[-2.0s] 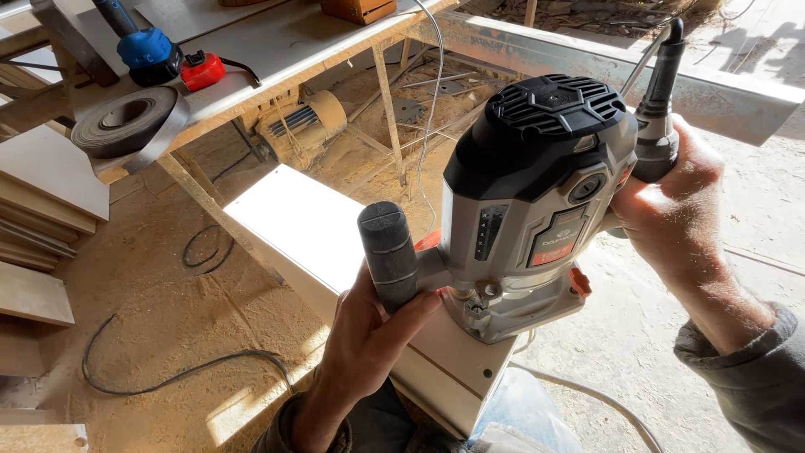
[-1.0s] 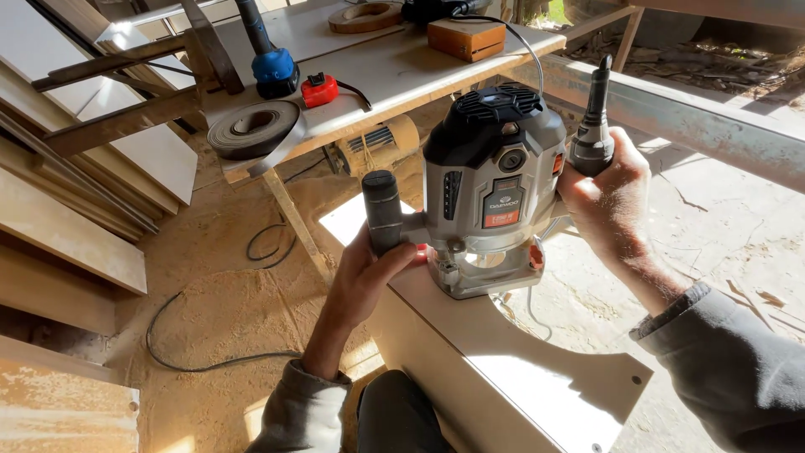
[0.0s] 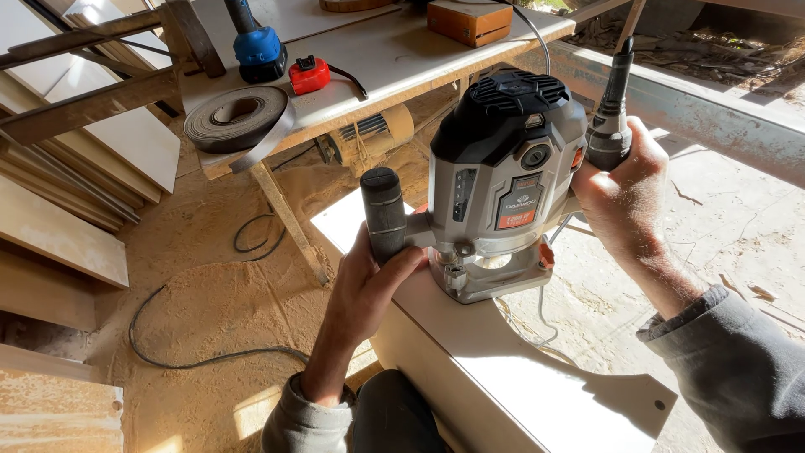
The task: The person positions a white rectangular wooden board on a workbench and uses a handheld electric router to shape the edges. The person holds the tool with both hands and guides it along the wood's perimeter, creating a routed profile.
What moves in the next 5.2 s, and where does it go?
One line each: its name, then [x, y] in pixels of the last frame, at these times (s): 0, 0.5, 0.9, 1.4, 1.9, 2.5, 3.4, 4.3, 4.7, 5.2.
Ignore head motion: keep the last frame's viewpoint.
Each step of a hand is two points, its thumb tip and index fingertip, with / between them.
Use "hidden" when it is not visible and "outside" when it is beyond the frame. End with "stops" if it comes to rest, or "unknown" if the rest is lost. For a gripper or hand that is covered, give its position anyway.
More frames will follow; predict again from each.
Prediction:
gray and black electric router: [502, 186] [502, 188] [503, 188] [504, 190] [503, 192] [504, 193] [504, 199] [508, 212] [514, 220] [528, 233]
left hand: [413, 251]/[409, 231] [414, 254]/[407, 234] [414, 255]/[405, 238] [414, 256]/[406, 233] [412, 259]/[405, 238] [409, 259]/[404, 238] [410, 268]/[405, 237] [412, 283]/[403, 259] [416, 291]/[408, 266] [428, 307]/[421, 268]
right hand: [580, 156]/[594, 141] [587, 158]/[596, 145] [591, 160]/[594, 147] [590, 159]/[596, 146] [591, 163]/[595, 150] [584, 157]/[590, 149] [589, 160]/[589, 154] [594, 174]/[598, 155] [600, 183]/[605, 165] [606, 195]/[615, 177]

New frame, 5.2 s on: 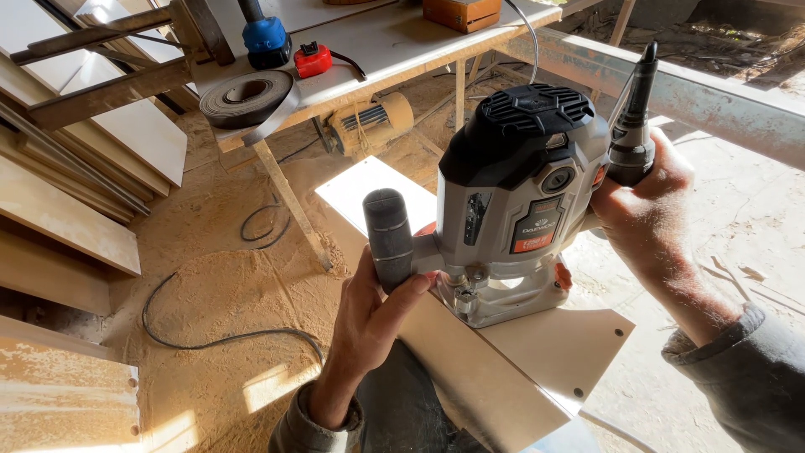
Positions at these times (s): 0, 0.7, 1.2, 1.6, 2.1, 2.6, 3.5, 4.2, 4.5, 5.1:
gray and black electric router: [517, 205] [543, 229] [560, 255] [580, 268] [611, 267] [543, 195] [493, 168] stops
left hand: [422, 275]/[416, 242] [445, 304]/[432, 269] [458, 338]/[441, 305] [476, 355]/[458, 316] [505, 359]/[478, 327] [451, 261]/[443, 235] [413, 229]/[404, 218] [409, 232]/[398, 221] stops
right hand: [592, 168]/[601, 151] [637, 191]/[642, 168] [665, 217]/[664, 186] [680, 222]/[682, 200] [711, 223]/[706, 195] [630, 152]/[633, 144] [572, 139]/[577, 123] [565, 137]/[570, 123] stops

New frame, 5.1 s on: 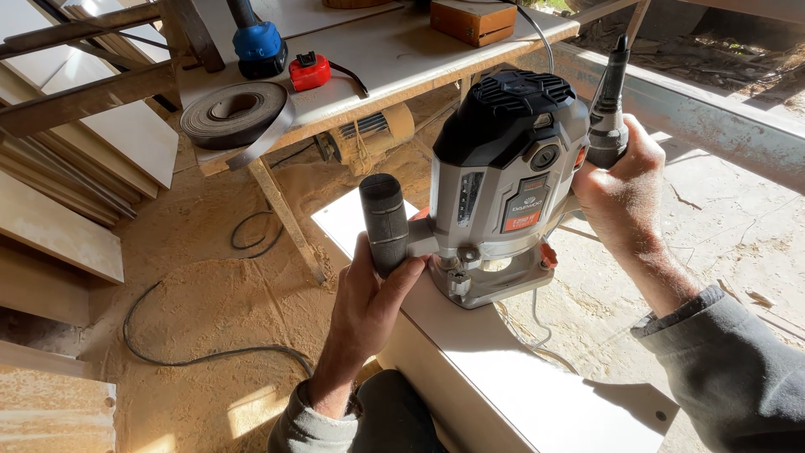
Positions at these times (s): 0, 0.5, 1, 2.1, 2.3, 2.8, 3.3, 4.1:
gray and black electric router: [506, 189] [506, 189] [507, 191] [506, 194] [507, 195] [507, 201] [507, 209] [512, 223]
left hand: [416, 258]/[401, 247] [416, 261]/[400, 251] [417, 263]/[400, 254] [414, 272]/[396, 257] [414, 272]/[395, 258] [414, 277]/[398, 261] [415, 287]/[398, 273] [417, 303]/[399, 290]
right hand: [583, 155]/[586, 136] [584, 156]/[586, 137] [592, 157]/[589, 138] [589, 159]/[587, 142] [592, 163]/[586, 149] [588, 164]/[583, 145] [592, 173]/[584, 150] [598, 179]/[594, 159]

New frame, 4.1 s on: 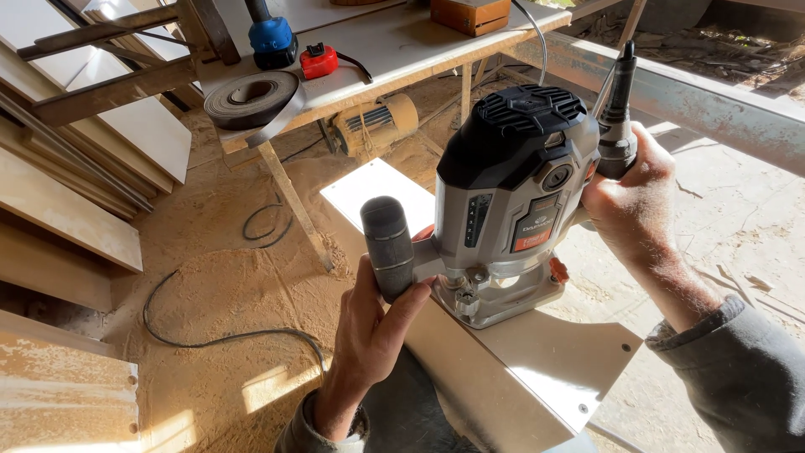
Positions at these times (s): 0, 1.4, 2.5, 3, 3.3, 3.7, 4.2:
gray and black electric router: [512, 206] [553, 245] [598, 290] [605, 247] [518, 190] [507, 178] [504, 174]
left hand: [420, 283]/[403, 272] [453, 333]/[434, 314] [494, 390]/[465, 360] [499, 332]/[468, 304] [429, 254]/[423, 234] [419, 242]/[412, 223] [422, 238]/[417, 208]
right hand: [597, 163]/[593, 144] [648, 201]/[649, 172] [702, 242]/[700, 217] [678, 201]/[682, 177] [603, 150]/[608, 138] [592, 147]/[598, 135] [586, 142]/[588, 129]

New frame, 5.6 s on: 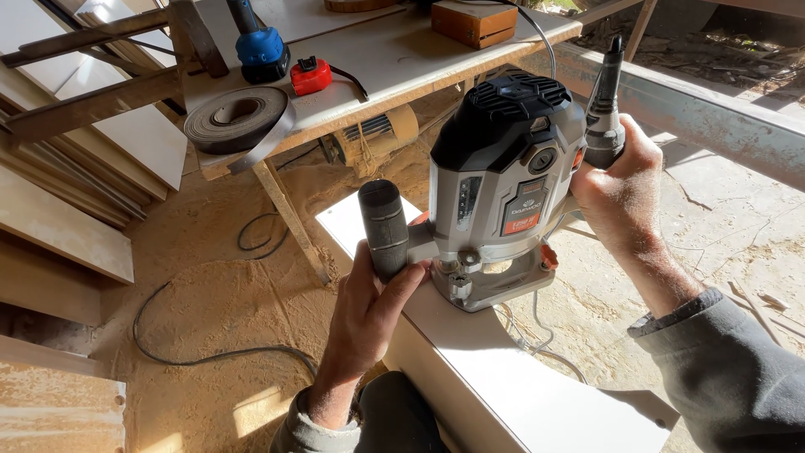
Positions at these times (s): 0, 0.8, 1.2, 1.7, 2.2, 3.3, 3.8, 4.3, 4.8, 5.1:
gray and black electric router: [503, 191] [503, 192] [503, 194] [504, 195] [505, 197] [504, 205] [506, 212] [509, 219] [515, 230] [524, 238]
left hand: [416, 264]/[406, 247] [414, 269]/[402, 252] [414, 272]/[401, 257] [413, 274]/[399, 262] [414, 277]/[398, 259] [411, 288]/[398, 272] [413, 293]/[397, 276] [416, 304]/[400, 285] [422, 318]/[405, 299] [427, 328]/[411, 307]
right hand: [583, 158]/[584, 141] [580, 152]/[582, 136] [589, 151]/[586, 138] [593, 157]/[586, 141] [590, 159]/[583, 140] [589, 160]/[582, 145] [593, 169]/[587, 155] [593, 176]/[588, 159] [604, 185]/[599, 167] [614, 190]/[610, 171]

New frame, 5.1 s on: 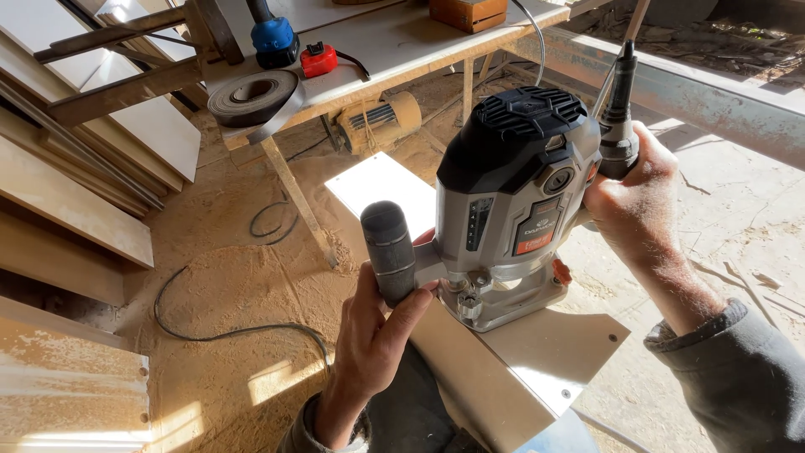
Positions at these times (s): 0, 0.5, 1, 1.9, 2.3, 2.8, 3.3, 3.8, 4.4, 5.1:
gray and black electric router: [512, 209] [520, 215] [531, 226] [571, 269] [596, 262] [513, 183] [497, 169] stops
left hand: [421, 289]/[408, 273] [433, 297]/[414, 289] [441, 310]/[422, 304] [466, 369]/[446, 348] [492, 366]/[466, 330] [422, 250]/[418, 234] [409, 234]/[407, 216] [409, 234]/[405, 223] [409, 235]/[405, 224] [408, 239]/[400, 228]
right hand: [598, 164]/[595, 146] [606, 171]/[606, 150] [615, 179]/[615, 153] [671, 224]/[662, 190] [667, 206]/[672, 172] [599, 148]/[601, 134] [582, 135]/[585, 122] [574, 135]/[577, 123] [573, 135]/[575, 117] [577, 135]/[576, 116]

